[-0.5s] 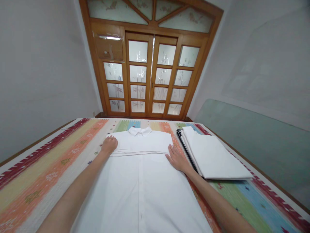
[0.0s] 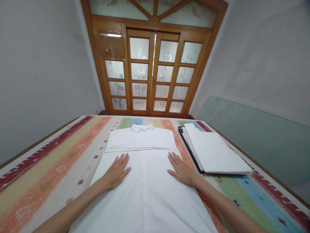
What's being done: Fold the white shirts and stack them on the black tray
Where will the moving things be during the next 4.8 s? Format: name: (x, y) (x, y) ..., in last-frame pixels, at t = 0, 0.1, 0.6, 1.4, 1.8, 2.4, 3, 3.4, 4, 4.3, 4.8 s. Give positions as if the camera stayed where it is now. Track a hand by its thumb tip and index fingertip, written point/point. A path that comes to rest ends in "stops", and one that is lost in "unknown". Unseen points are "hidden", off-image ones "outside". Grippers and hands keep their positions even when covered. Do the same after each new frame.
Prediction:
left hand: (129, 169)/(131, 156) (136, 174)/(139, 160) (136, 180)/(141, 166) (129, 152)/(129, 145) (124, 150)/(125, 150) (112, 150)/(116, 152) (124, 150)/(126, 148) (151, 152)/(153, 149) (166, 149)/(168, 151) (168, 147)/(170, 147) (144, 128)/(145, 130)
right hand: (168, 172)/(167, 156) (163, 173)/(161, 157) (160, 188)/(154, 169) (147, 149)/(146, 143) (129, 149)/(128, 145) (115, 149)/(113, 146) (164, 124)/(164, 123) (188, 125)/(190, 125) (220, 119)/(223, 119) (222, 124)/(226, 124) (221, 126)/(225, 125)

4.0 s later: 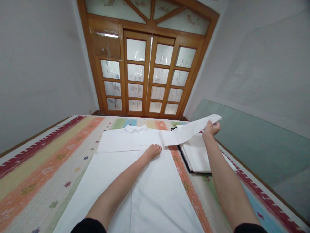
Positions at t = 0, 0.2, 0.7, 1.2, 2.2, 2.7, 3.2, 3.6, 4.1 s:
white long-sleeved collared shirt: (134, 175) (134, 175) (134, 175) (135, 175) (135, 166) (136, 163) stops
left hand: (158, 150)/(160, 152) (160, 148)/(162, 148) (137, 129)/(138, 131) (72, 146)/(69, 144) (131, 139)/(134, 136) (133, 133)/(135, 132) stops

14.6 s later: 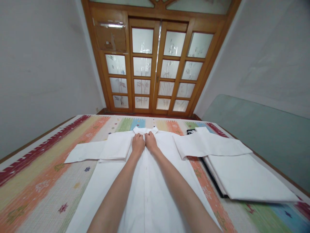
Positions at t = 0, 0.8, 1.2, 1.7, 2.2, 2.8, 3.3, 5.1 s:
white long-sleeved collared shirt: (146, 177) (146, 190) stops
left hand: (141, 139)/(143, 138) (139, 154)/(144, 148) (142, 152)/(145, 150) (144, 150)/(146, 150) (145, 150)/(146, 150) (143, 150)/(144, 152) (143, 150)/(144, 152) (144, 149)/(143, 148)
right hand: (146, 136)/(144, 136) (144, 151)/(145, 150) (148, 148)/(147, 150) (148, 148)/(147, 150) (148, 149)/(146, 150) (146, 150)/(145, 150) (146, 151)/(146, 150) (148, 148)/(145, 150)

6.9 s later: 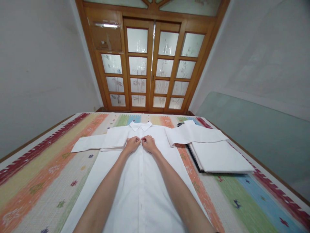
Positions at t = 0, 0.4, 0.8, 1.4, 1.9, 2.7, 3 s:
white long-sleeved collared shirt: (141, 172) (141, 172) (141, 172) (141, 167) (141, 167) (142, 162) (142, 163)
right hand: (143, 141)/(141, 141) (142, 141)/(142, 141) (144, 139)/(142, 139) (142, 139)/(144, 134) (147, 131)/(148, 127) (151, 125)/(151, 125) (150, 127)/(153, 124)

